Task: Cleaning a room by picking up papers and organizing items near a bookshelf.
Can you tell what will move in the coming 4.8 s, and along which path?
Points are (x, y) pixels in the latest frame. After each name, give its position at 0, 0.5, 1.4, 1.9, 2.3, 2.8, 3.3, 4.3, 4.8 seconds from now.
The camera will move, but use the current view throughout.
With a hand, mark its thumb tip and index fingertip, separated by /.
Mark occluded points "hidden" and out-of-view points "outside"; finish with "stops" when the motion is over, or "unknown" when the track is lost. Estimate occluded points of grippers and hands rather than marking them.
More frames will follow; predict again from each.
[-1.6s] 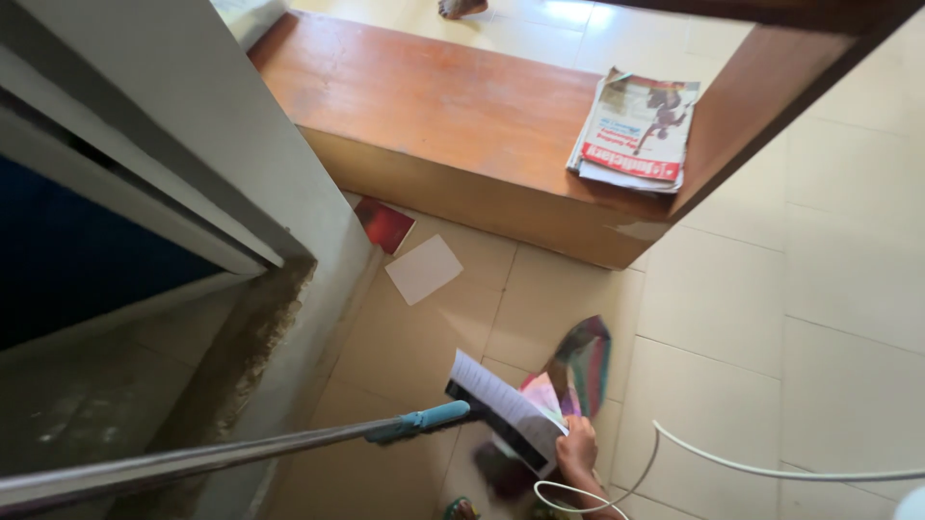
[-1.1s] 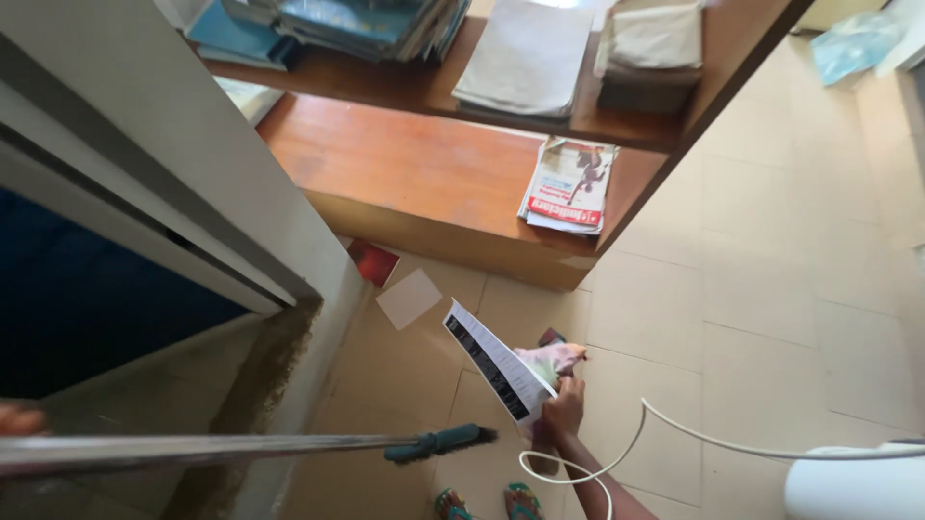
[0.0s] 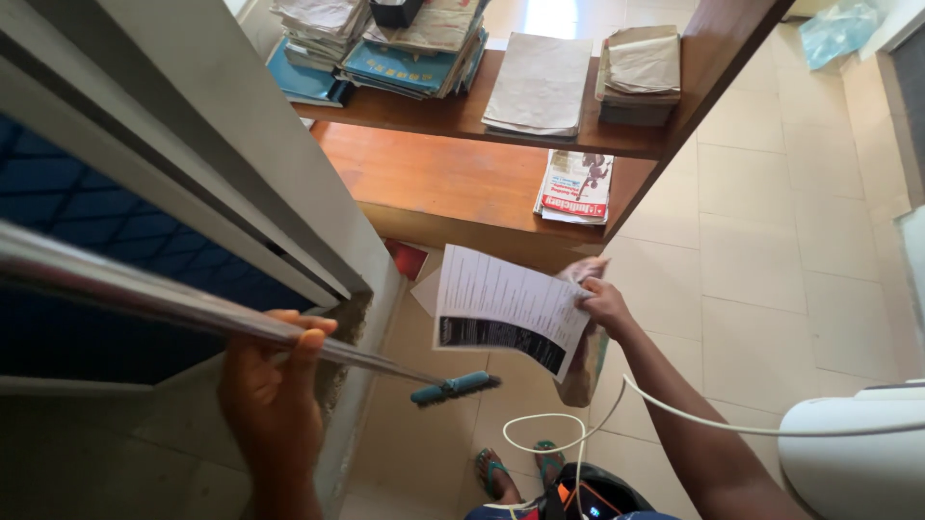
broom with metal pole and teal grip: (318, 347) (344, 309) (466, 275) (471, 314) (424, 406) outside outside outside outside
printed sheet with black sidebar: (509, 309) (539, 304) (568, 288) (584, 293) (569, 311) (492, 341) (430, 393) (358, 334) (420, 314)
striped multicoloured cloth mat: (584, 347) (562, 369) (586, 347) (625, 333) (607, 335) (486, 289) (419, 343) (378, 381) (378, 381)
left hand: (314, 333)/(289, 314) (374, 312)/(364, 301) (494, 280)/(483, 273) (500, 313)/(489, 306) (458, 394)/(447, 388) outside/(324, 512) outside outside (198, 495)/(173, 490)
right hand: (581, 302)/(583, 294) (582, 303)/(592, 296) (608, 267)/(603, 262) (606, 268)/(608, 263) (579, 288)/(582, 278) (495, 308)/(496, 300) (426, 365)/(425, 357) (365, 302)/(361, 299) (415, 291)/(408, 286)

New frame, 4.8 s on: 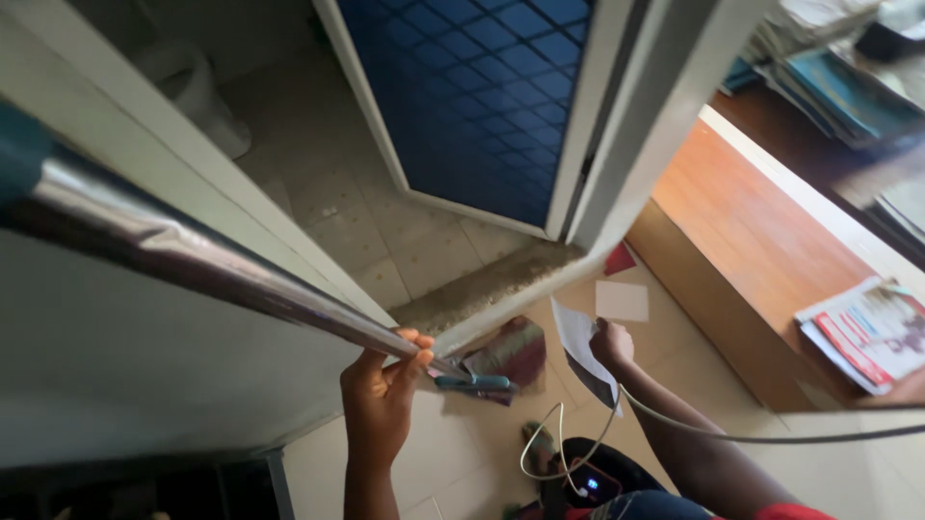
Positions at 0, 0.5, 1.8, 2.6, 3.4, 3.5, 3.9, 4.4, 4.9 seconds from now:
broom with metal pole and teal grip: (387, 342) (444, 350) (748, 415) (815, 342) (824, 312) (829, 311) (843, 319) stops
printed sheet with black sidebar: (584, 354) (594, 408) (772, 441) (824, 390) (860, 340) (864, 331) (866, 286) (865, 268) outside
left hand: (425, 354)/(416, 335) (474, 373)/(472, 359) (770, 454)/(779, 440) (824, 376)/(835, 363) (832, 342)/(832, 330) (835, 342)/(836, 329) (844, 341)/(843, 332) (848, 341)/(847, 325) (848, 345)/(846, 333)
right hand: (600, 334)/(595, 323) (632, 393)/(629, 391) outside/(842, 503) (861, 488)/(874, 481) (855, 419)/(864, 410) (851, 407)/(859, 398) (848, 358)/(852, 351) (836, 327)/(827, 322) (898, 298)/(889, 298)

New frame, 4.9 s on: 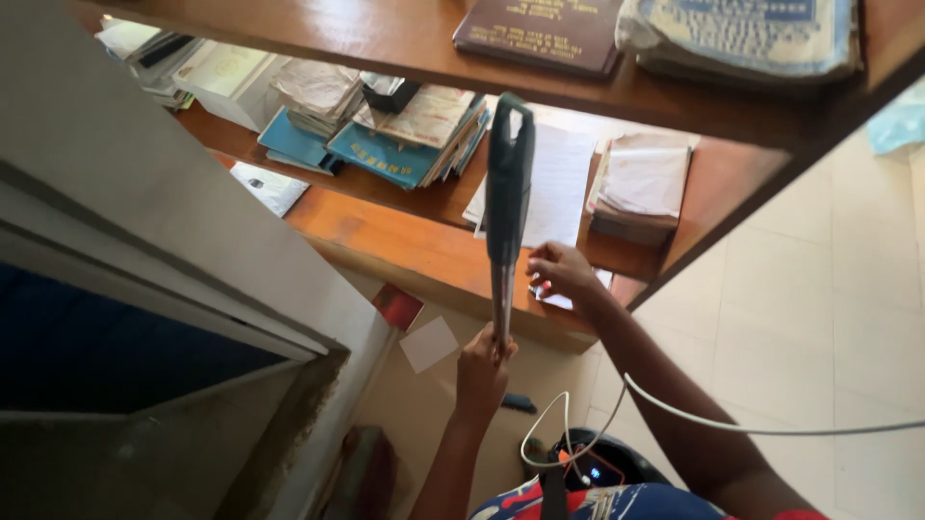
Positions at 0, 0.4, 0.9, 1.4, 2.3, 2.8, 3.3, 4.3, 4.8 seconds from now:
broom with metal pole and teal grip: (502, 329) (472, 356) (437, 431) (441, 471) (509, 504) (554, 499) (595, 517) outside (624, 518)
left hand: (514, 345)/(504, 339) (488, 371)/(473, 366) (455, 418)/(453, 413) (456, 448)/(455, 444) (495, 484)/(499, 474) (535, 473)/(541, 467) (579, 480)/(585, 472) (554, 495)/(559, 489) (607, 486)/(608, 477)
right hand: (533, 262)/(533, 260) (486, 341)/(468, 314) (410, 436)/(425, 422) (423, 473)/(440, 444) outside/(552, 505) outside/(600, 510) outside outside outside

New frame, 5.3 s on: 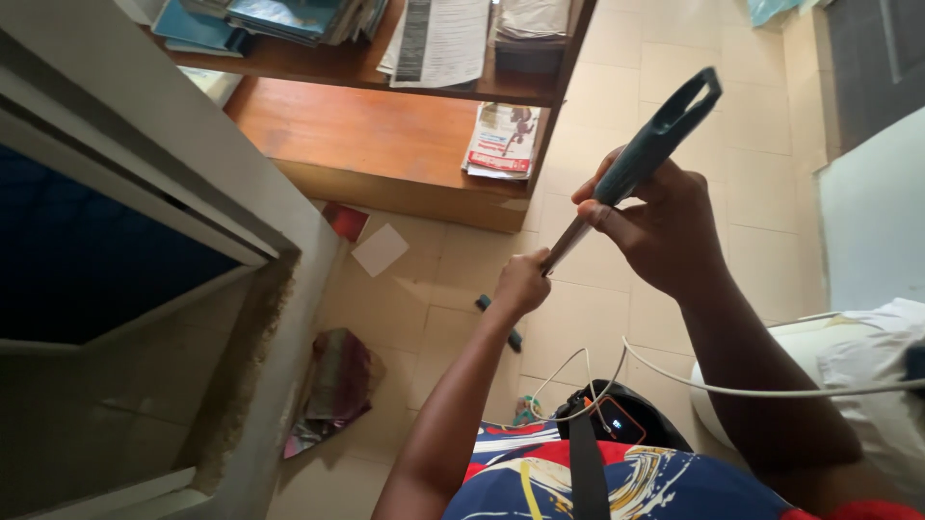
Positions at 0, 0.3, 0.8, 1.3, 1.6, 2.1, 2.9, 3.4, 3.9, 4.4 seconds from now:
broom with metal pole and teal grip: (554, 257) (479, 257) (416, 250) (424, 246) (430, 245) (428, 239) (414, 233) (461, 214) (436, 194) (375, 211)
left hand: (542, 274)/(547, 262) (486, 273)/(488, 261) (423, 269)/(420, 257) (437, 263)/(434, 258) (447, 261)/(444, 258) (454, 255)/(445, 251) (424, 254)/(423, 251) (468, 235)/(473, 231) (452, 222)/(453, 214) (402, 244)/(396, 224)
right hand: (586, 208)/(596, 179) (508, 189)/(519, 165) (440, 209)/(451, 198) (421, 204)/(435, 190) (413, 203)/(428, 191) (401, 194)/(417, 178) (407, 184)/(420, 172) (446, 156)/(460, 138) (408, 120)/(426, 94) (314, 134)/(326, 92)

